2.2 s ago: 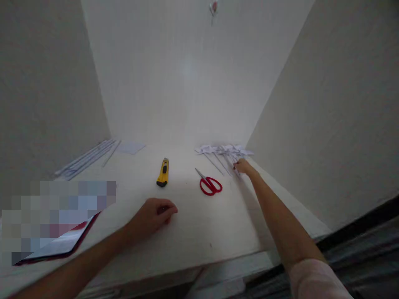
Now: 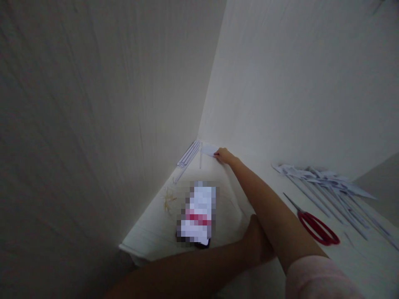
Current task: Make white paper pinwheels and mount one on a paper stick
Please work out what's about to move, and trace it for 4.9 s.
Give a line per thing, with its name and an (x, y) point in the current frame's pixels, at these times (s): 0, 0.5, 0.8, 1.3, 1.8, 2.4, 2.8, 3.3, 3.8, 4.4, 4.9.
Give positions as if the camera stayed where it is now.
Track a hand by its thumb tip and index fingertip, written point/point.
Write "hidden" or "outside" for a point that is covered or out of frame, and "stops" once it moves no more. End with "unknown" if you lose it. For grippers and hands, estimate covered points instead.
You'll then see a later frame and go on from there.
white paper square: (210, 150) (208, 150) (210, 146) (237, 166) (325, 270) (329, 272) (331, 275) (328, 272) (347, 258) (315, 202) (330, 218)
right hand: (214, 156)/(214, 156) (215, 153)/(214, 153) (214, 139)/(214, 141) (249, 157)/(252, 159) (292, 270)/(287, 258) (313, 277)/(299, 245) (310, 262)/(298, 252) (304, 257)/(306, 256) (354, 239)/(337, 230) (316, 205)/(309, 201) (310, 205)/(304, 199)

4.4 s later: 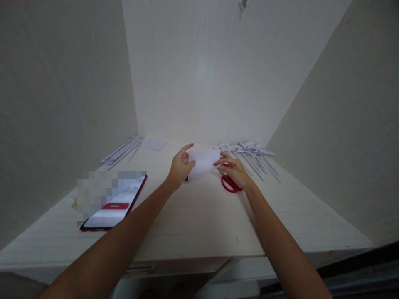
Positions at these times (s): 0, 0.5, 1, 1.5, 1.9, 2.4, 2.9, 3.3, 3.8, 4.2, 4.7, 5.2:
white paper square: (203, 162) (206, 169) (207, 171) (207, 172) (207, 173) (207, 173) (207, 173) (207, 172) (208, 168) (207, 169) (207, 169) (205, 173)
left hand: (196, 162)/(193, 146) (205, 169)/(207, 161) (204, 166)/(203, 162) (205, 166)/(203, 163) (205, 166)/(203, 165) (205, 165)/(204, 165) (205, 165)/(204, 165) (203, 164)/(203, 165) (203, 163)/(203, 164) (202, 163)/(202, 163) (202, 162)/(201, 162) (204, 167)/(206, 167)
right hand: (218, 166)/(215, 165) (213, 167)/(213, 165) (214, 167)/(215, 164) (214, 166)/(215, 165) (213, 167)/(215, 166) (213, 167)/(215, 166) (213, 167)/(215, 166) (215, 166)/(217, 160) (221, 163)/(221, 164) (221, 162)/(221, 162) (223, 160)/(222, 160) (226, 170)/(220, 155)

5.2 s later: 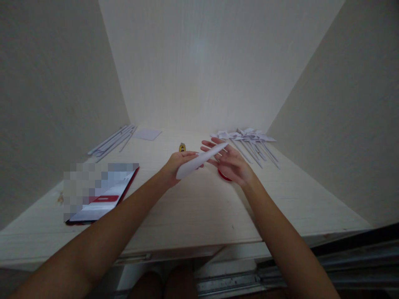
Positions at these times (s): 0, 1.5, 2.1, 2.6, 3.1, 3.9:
white paper square: (199, 161) (208, 165) (208, 167) stops
left hand: (198, 155)/(200, 155) (205, 163)/(202, 165) (207, 164)/(209, 164) (207, 165)/(209, 164) (207, 165)/(209, 165) (211, 170)/(208, 171)
right hand: (220, 157)/(214, 141) (209, 157)/(209, 157) (208, 160)/(207, 156) (208, 160)/(206, 157) (208, 160)/(207, 157) (211, 158)/(210, 158)

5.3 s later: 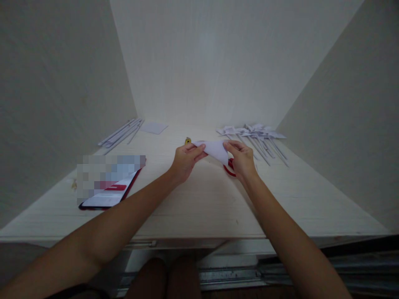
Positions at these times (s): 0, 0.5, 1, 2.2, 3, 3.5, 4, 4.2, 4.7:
left hand: (206, 145)/(207, 144) (198, 140)/(200, 143) (211, 149)/(210, 149) (200, 142)/(201, 145) (212, 151)/(210, 153) (215, 156)/(214, 155) (217, 163)/(216, 158) (218, 162)/(218, 160) (221, 165)/(218, 161)

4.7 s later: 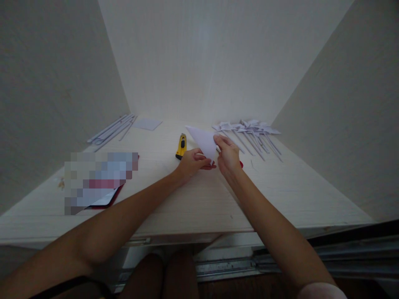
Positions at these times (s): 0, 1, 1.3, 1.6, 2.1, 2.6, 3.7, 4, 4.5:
white paper square: (206, 142) (210, 141) (208, 143) (209, 139) (208, 149) (210, 151) (205, 158) (207, 173) (206, 176)
left hand: (215, 161)/(213, 157) (216, 169)/(217, 165) (214, 157)/(216, 162) (203, 150)/(205, 145) (195, 147)/(202, 142) (204, 145)/(204, 144) (199, 143)/(197, 153) (206, 152)/(202, 159) (211, 156)/(206, 167)
right hand: (215, 135)/(216, 136) (220, 135)/(222, 136) (218, 136)/(219, 137) (229, 133)/(223, 128) (215, 146)/(212, 147) (216, 144)/(214, 146) (209, 148)/(209, 150) (205, 147)/(201, 147) (205, 146)/(208, 153)

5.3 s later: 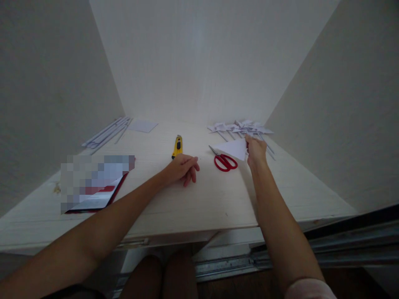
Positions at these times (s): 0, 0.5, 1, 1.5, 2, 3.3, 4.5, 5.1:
white paper square: (233, 149) (200, 147) (197, 151) (197, 153) (190, 148) (182, 131) stops
red-handled scissors: (223, 160) (223, 160) (223, 160) (223, 160) (221, 160) (199, 152) stops
left hand: (200, 157)/(198, 169) (202, 149)/(204, 151) (199, 149)/(199, 154) (199, 151)/(198, 157) (192, 145)/(181, 131) (190, 140)/(182, 125) stops
right hand: (242, 135)/(244, 142) (206, 148)/(207, 155) (209, 147)/(207, 159) (208, 153)/(210, 158) (222, 157)/(225, 160) (203, 153)/(193, 162) (201, 149)/(194, 164) (203, 150)/(193, 164)

